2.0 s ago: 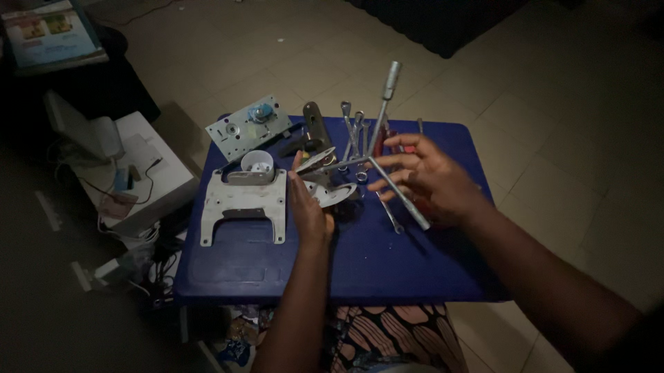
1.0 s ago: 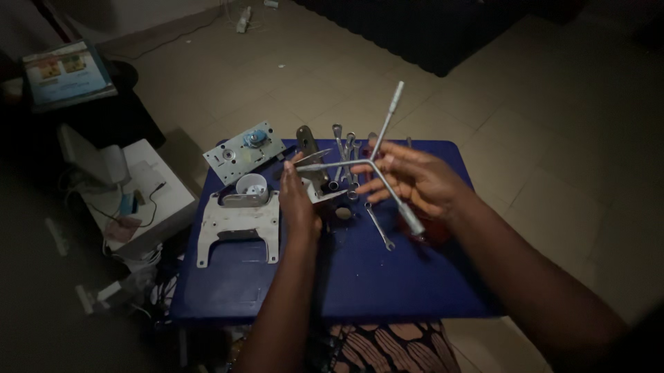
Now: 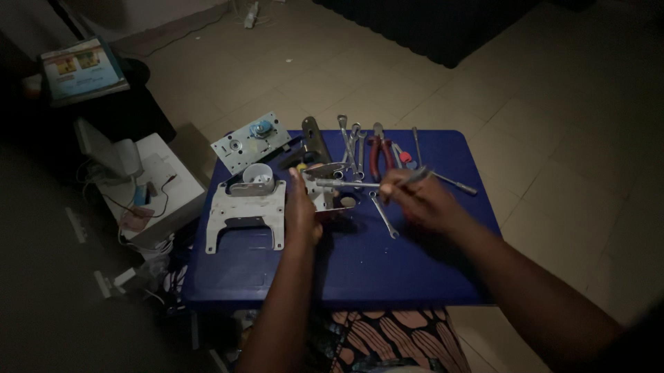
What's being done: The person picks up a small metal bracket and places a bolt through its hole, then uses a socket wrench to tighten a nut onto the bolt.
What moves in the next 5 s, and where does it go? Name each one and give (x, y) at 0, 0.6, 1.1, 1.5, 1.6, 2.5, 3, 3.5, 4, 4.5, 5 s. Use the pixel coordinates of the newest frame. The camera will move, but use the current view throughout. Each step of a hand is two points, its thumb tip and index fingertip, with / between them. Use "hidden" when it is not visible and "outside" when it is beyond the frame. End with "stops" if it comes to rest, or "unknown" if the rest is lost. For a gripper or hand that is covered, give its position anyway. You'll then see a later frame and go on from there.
small white metal bracket: (323, 194) (329, 199) (335, 197) (331, 181) (329, 184) (331, 189) (335, 185) (331, 186) (331, 184) (322, 182) (330, 192)
left hand: (290, 171)/(314, 169) (307, 173)/(322, 177) (321, 164)/(337, 173) (303, 163)/(324, 155) (302, 167)/(321, 159) (310, 163)/(324, 170) (316, 160)/(335, 162) (311, 164)/(322, 160) (304, 163)/(323, 158) (294, 159)/(318, 156) (313, 164)/(329, 171)
right hand: (383, 185)/(386, 200) (372, 204)/(383, 200) (365, 207)/(377, 198) (365, 156)/(377, 180) (363, 158)/(375, 182) (364, 195)/(377, 191) (368, 192)/(375, 191) (363, 167)/(376, 188) (362, 165)/(374, 185) (370, 183)/(385, 195) (367, 201)/(374, 197)

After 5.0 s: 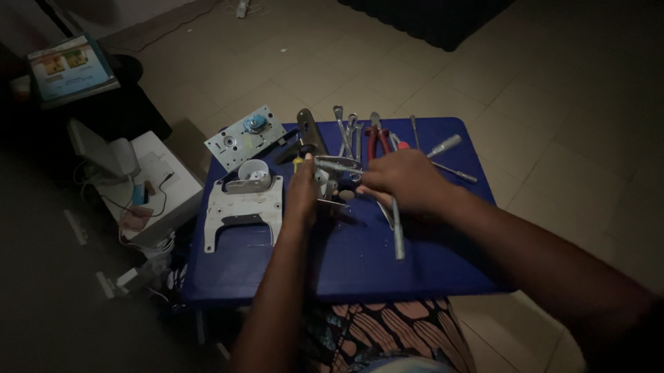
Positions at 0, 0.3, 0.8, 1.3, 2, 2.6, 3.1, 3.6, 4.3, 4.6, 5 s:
Y-shaped socket wrench: (392, 180) (390, 189) (389, 180) (389, 181) (413, 175) (436, 143) (423, 143) (419, 149) (420, 149) (420, 149) (420, 144)
left hand: (306, 156)/(323, 162) (312, 158)/(327, 171) (314, 155)/(325, 164) (309, 161)/(322, 169) (294, 159)/(307, 159) (289, 163)/(311, 157) (299, 164)/(320, 161) (296, 168)/(319, 164) (286, 170)/(320, 166) (286, 168)/(319, 164) (286, 165)/(318, 158)
right hand: (362, 193)/(369, 187) (366, 198)/(371, 193) (361, 193)/(367, 188) (353, 186)/(361, 191) (382, 184)/(388, 185) (429, 146)/(429, 140) (419, 147)/(415, 135) (418, 153)/(415, 138) (417, 152)/(413, 137) (418, 154)/(414, 139) (418, 147)/(414, 133)

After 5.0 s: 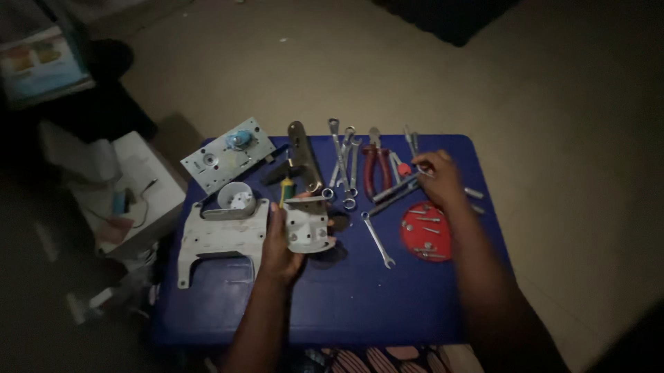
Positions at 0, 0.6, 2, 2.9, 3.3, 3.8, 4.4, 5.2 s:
small white metal bracket: (308, 225) (303, 222) (299, 255) (318, 237) stops
small silver nut: (409, 228) (409, 228) (409, 228) (409, 228) (409, 228) (409, 228) (409, 228) (392, 221)
left hand: (272, 204)/(308, 194) (277, 207)/(301, 193) (278, 249)/(279, 239) (302, 231)/(293, 221) (291, 227)/(284, 220) (397, 229)/(398, 216) (389, 230)/(391, 220) (383, 230)/(389, 214)
right hand: (419, 176)/(415, 161) (414, 182)/(411, 165) (418, 185)/(414, 169) (418, 185)/(413, 169) (419, 184)/(414, 167) (420, 181)/(415, 164) (427, 217)/(422, 201) (408, 215)/(406, 205)

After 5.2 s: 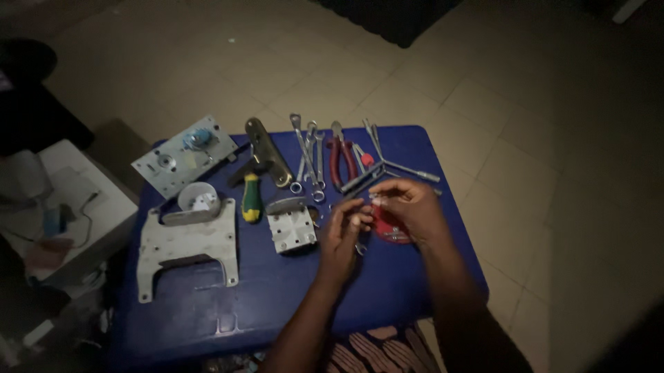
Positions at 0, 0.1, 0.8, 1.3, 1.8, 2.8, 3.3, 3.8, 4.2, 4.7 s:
small silver combination spanner: (356, 240) (356, 240) (356, 240) (356, 240) (356, 240) (356, 240) (346, 230) (342, 226) (333, 213) (327, 231)
small silver bolt: (376, 198) (368, 190) (311, 229) (308, 231) (302, 229) (276, 227) (276, 227) (277, 228) (291, 224) (293, 224)
small silver nut: (364, 210) (357, 205) (312, 222) (310, 223) (301, 224) hidden hidden hidden hidden hidden
left hand: (357, 217)/(361, 202) (354, 217)/(356, 199) (308, 239)/(303, 224) (304, 240)/(302, 231) (301, 233)/(299, 228) (269, 229)/(272, 224) (266, 233)/(271, 227) (267, 233)/(272, 227) (280, 231)/(286, 224) (280, 230)/(291, 224)
right hand: (379, 202)/(377, 192) (373, 193)/(371, 181) (320, 229)/(314, 221) (314, 236)/(313, 225) (307, 238)/(311, 232) (350, 203)/(350, 198) (349, 236)/(355, 226) (342, 234)/(349, 230) (338, 209)/(335, 207) (322, 236)/(316, 227)

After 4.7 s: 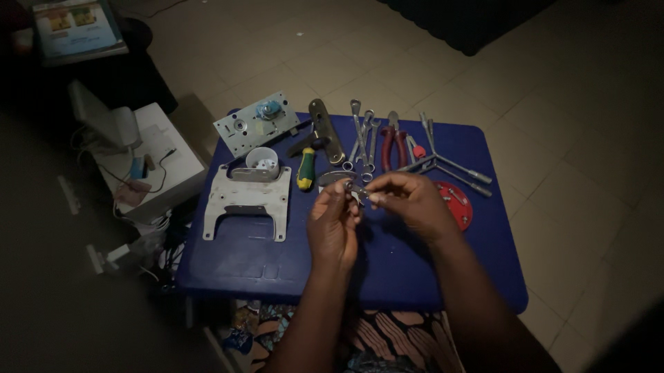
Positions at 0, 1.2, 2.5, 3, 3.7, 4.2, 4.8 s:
small silver combination spanner: (380, 194) (375, 190) (385, 179) (397, 161) (381, 189) (391, 175) (386, 180)
small silver bolt: (347, 186) (342, 189) (362, 194) (353, 182) (349, 184) (369, 193) (350, 184)
left hand: (337, 186)/(347, 183) (336, 187)/(345, 191) (359, 191)/(361, 201) (344, 181)/(354, 185) (338, 180)/(344, 186) (362, 185)/(365, 196) (333, 180)/(344, 183)
right hand: (374, 199)/(369, 190) (390, 201)/(372, 184) (394, 176)/(388, 167) (406, 165)/(400, 161) (391, 192)/(391, 190) (407, 166)/(401, 161) (394, 181)/(395, 176)

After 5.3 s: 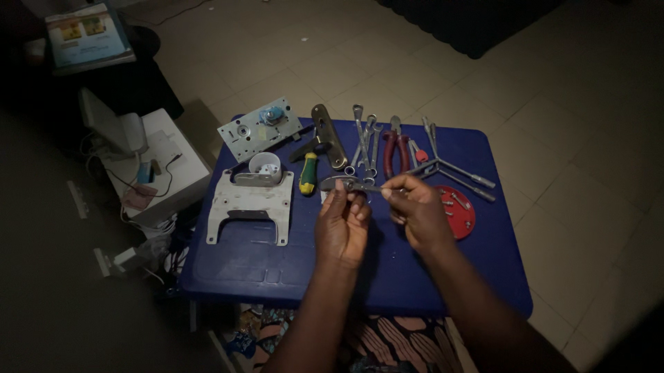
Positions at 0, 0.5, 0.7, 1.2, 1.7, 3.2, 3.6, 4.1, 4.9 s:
small silver combination spanner: (377, 189) (382, 178) (373, 182) (382, 182) (380, 189) (389, 198) (392, 184) (394, 166) (379, 206)
small silver bolt: (348, 186) (367, 197) (365, 193) (346, 184) (352, 185) (364, 195) (387, 212) (362, 188) (369, 183)
left hand: (336, 183)/(344, 190) (364, 190)/(362, 202) (361, 186)/(363, 198) (334, 183)/(349, 182) (343, 185)/(351, 187) (356, 195)/(359, 189) (378, 209)/(382, 212) (357, 190)/(360, 185) (362, 185)/(364, 180)
right hand: (384, 192)/(384, 189) (390, 174)/(393, 165) (389, 177)/(378, 172) (394, 186)/(395, 179) (390, 195)/(388, 190) (391, 193)/(390, 201) (396, 176)/(392, 169) (409, 168)/(411, 172) (379, 206)/(372, 214)

